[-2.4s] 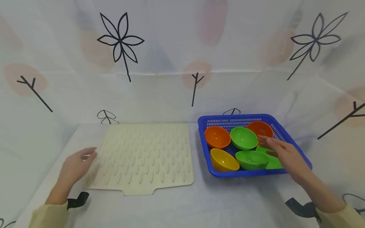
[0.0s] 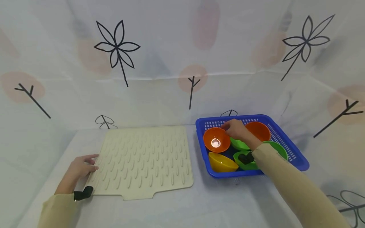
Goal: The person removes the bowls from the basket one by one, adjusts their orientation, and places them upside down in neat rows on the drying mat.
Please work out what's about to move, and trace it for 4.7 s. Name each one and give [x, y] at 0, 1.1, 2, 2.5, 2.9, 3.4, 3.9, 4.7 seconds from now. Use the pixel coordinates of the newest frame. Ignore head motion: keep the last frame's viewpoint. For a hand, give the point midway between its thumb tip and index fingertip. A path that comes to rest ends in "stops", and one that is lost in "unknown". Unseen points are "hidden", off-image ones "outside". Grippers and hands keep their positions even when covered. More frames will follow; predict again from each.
orange plastic bowl: [216, 140] [215, 136] [181, 147] [168, 153] [168, 154] [168, 155] [167, 157] [166, 158]
left hand: [100, 163] [100, 164] [101, 162] [126, 156] [153, 158] [163, 156] stops
right hand: [228, 132] [228, 130] [195, 138] [184, 144] [184, 146] [184, 146] [183, 148] [185, 153]

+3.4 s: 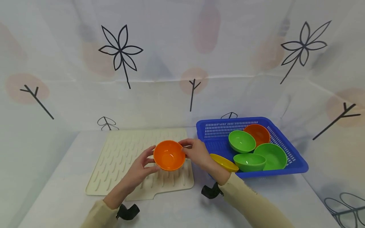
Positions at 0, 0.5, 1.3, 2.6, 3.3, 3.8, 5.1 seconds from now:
orange plastic bowl: [169, 156] [168, 158] [167, 159] [168, 161] [167, 162] [160, 159] [130, 141]
left hand: [164, 156] [163, 157] [162, 158] [170, 170] [168, 165] [162, 161] [132, 144]
right hand: [184, 147] [184, 150] [186, 154] [178, 155] [175, 157] [167, 154] [143, 144]

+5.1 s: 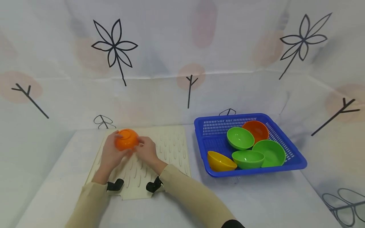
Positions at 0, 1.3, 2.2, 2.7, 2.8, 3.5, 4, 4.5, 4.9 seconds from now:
orange plastic bowl: [127, 140] [120, 139] stops
yellow plastic bowl: [221, 163] [221, 163] [221, 163] [221, 163] [221, 163] [222, 162] [221, 157] [218, 146] [221, 142]
left hand: [129, 142] [122, 138] stops
right hand: [140, 143] [134, 144] [165, 132] [206, 128] [210, 131] [217, 151] [220, 146] [226, 136] [231, 132]

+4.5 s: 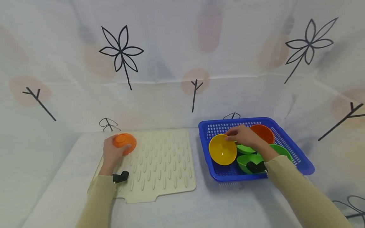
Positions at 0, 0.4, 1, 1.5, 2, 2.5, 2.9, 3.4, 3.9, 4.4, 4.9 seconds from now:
yellow plastic bowl: [223, 149] [226, 146] [232, 152] [226, 155] [210, 158] [194, 160] [189, 160] [184, 157] [180, 156] stops
left hand: [127, 141] [127, 140] [125, 139] [127, 137] [155, 142] [183, 157] [185, 160] [181, 157] [175, 157] [174, 160] [176, 162]
right hand: [230, 139] [236, 136] [240, 142] [235, 143] [219, 145] [206, 147] [202, 148] [199, 148] [198, 150] [198, 154] [195, 152]

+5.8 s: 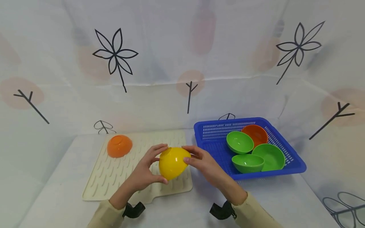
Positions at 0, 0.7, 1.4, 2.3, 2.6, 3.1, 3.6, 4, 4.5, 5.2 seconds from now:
yellow plastic bowl: [174, 163] [170, 162] [164, 155] [151, 147] [149, 145] [145, 145] stops
left hand: [174, 163] [172, 161] [167, 155] [154, 146] [152, 144] [148, 142] stops
right hand: [187, 154] [187, 153] [177, 153] [162, 146] [160, 146] [158, 147] [159, 148] [162, 141] [175, 135] [224, 115]

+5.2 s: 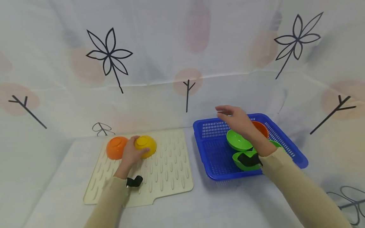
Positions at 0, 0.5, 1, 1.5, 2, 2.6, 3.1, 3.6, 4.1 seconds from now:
green plastic bowl: [238, 141] [238, 141] [238, 140] [232, 140] [232, 144] [231, 137] [228, 133] [223, 135] [213, 142]
right hand: [223, 113] [244, 122] [248, 130] [247, 133] [245, 132] [246, 132] [243, 127] [239, 129] [229, 135]

